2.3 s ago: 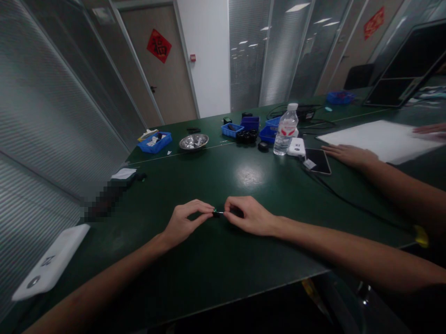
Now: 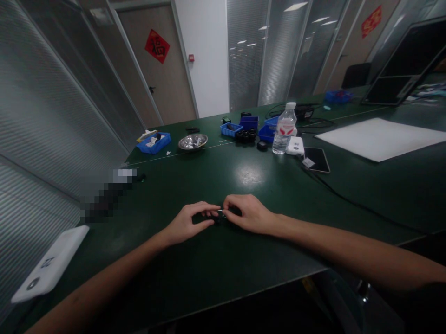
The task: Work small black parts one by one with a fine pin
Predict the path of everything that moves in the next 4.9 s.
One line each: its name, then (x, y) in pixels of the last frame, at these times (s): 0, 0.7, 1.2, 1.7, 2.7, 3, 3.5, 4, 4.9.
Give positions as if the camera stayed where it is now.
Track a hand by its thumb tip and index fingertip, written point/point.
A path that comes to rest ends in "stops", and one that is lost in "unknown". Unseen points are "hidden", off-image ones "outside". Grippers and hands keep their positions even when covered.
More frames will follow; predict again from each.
fine metal pin: (221, 211) (224, 199) (224, 199) (224, 199) (223, 200) (223, 200) (223, 201) (223, 205) (228, 192)
small black part: (218, 218) (224, 218) (225, 220) (187, 203) (141, 183) hidden hidden hidden hidden
left hand: (213, 223)/(221, 209) (215, 231)/(227, 214) (215, 235)/(229, 220) (219, 240)/(234, 221) (144, 186)/(146, 180) (143, 183)/(147, 177) (123, 178)/(127, 173) (133, 185)/(133, 181) (135, 189)/(135, 184)
right hand: (227, 213)/(227, 213) (229, 201)/(231, 202) (229, 202)/(231, 202) (229, 201)/(231, 203) (229, 203)/(231, 204) (229, 203)/(230, 204) (228, 203)/(230, 204) (228, 207)/(229, 208) (232, 193)/(234, 197)

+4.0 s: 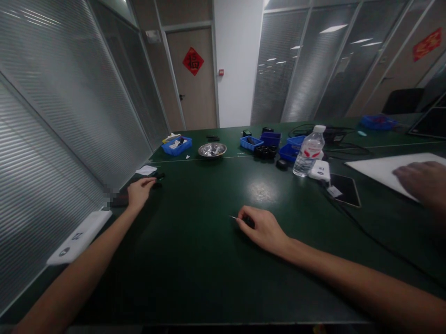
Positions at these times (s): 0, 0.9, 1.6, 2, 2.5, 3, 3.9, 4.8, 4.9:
fine metal pin: (235, 218) (241, 206) (242, 205) (241, 205) (243, 206) (243, 206) (240, 209) (237, 225) (237, 224)
small black part: hidden (158, 183) (159, 183) (160, 183) (155, 181) (157, 184) (228, 227) stops
left hand: (154, 181)/(155, 178) (155, 185)/(155, 181) (155, 184)/(155, 182) (159, 185)/(159, 183) (155, 183)/(156, 179) (158, 183)/(159, 181) (229, 228)/(235, 228) (228, 230)/(231, 226) (228, 230)/(232, 227)
right hand: (240, 221)/(241, 223) (245, 208)/(247, 212) (245, 208)/(246, 211) (245, 208)/(246, 211) (246, 209)/(247, 212) (246, 208)/(247, 211) (245, 212)/(246, 214) (243, 228)/(244, 226) (244, 228)/(244, 226)

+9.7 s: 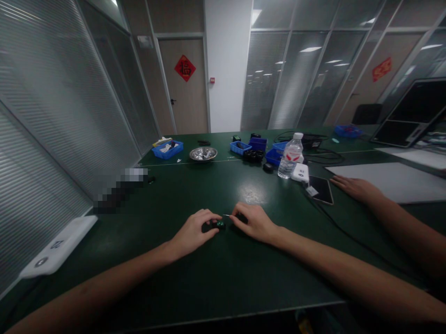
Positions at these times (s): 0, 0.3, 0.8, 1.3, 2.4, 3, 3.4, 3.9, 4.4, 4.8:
fine metal pin: (228, 215) (228, 215) (229, 216) (228, 216) (229, 216) (228, 217) (228, 219) (224, 225) (224, 220) (225, 221)
small black part: (220, 225) (220, 224) (191, 196) (149, 185) hidden hidden hidden hidden hidden hidden
small black part: hidden hidden hidden hidden hidden (171, 188) (215, 222) (219, 225) stops
left hand: (218, 232)/(223, 221) (218, 230)/(225, 220) (187, 200)/(193, 195) (148, 187)/(150, 183) (149, 188)/(152, 185) (171, 190)/(172, 183) (216, 228)/(220, 219) (218, 229)/(222, 224) (217, 231)/(225, 224) (218, 230)/(226, 223)

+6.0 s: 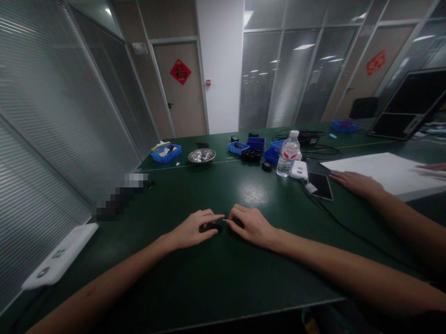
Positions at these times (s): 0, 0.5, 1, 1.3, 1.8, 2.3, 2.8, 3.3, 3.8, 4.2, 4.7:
fine metal pin: (226, 220) (224, 222) (226, 216) (239, 193) (240, 193) (237, 195) stops
small black part: (217, 227) (217, 228) (217, 228) (217, 228) (217, 228) (218, 228) (215, 224) (156, 189) (150, 188) hidden hidden
left hand: (217, 233)/(226, 216) (216, 224)/(224, 224) (204, 204)/(207, 203) (200, 204)/(202, 199) (205, 209)/(206, 205) (216, 228)/(218, 223) (213, 224)/(215, 220) (159, 186)/(156, 183) (152, 186)/(149, 182) stops
right hand: (230, 223)/(230, 221) (229, 226)/(229, 223) (231, 218)/(233, 219) (240, 195)/(243, 202) (241, 194)/(244, 201) (239, 197)/(242, 204) stops

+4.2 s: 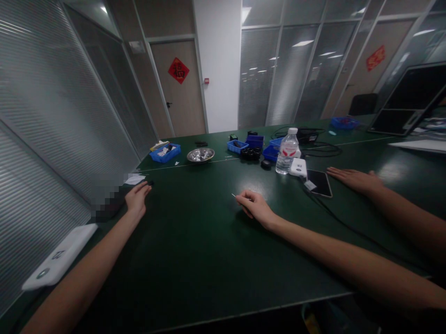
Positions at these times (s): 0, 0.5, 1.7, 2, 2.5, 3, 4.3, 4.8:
left hand: (150, 187)/(147, 183) (151, 186)/(147, 183) (152, 186)/(149, 182) (153, 186)/(149, 182) (151, 186)/(150, 182) (151, 187)/(151, 182) (217, 225)/(221, 222) (216, 227)/(222, 218)

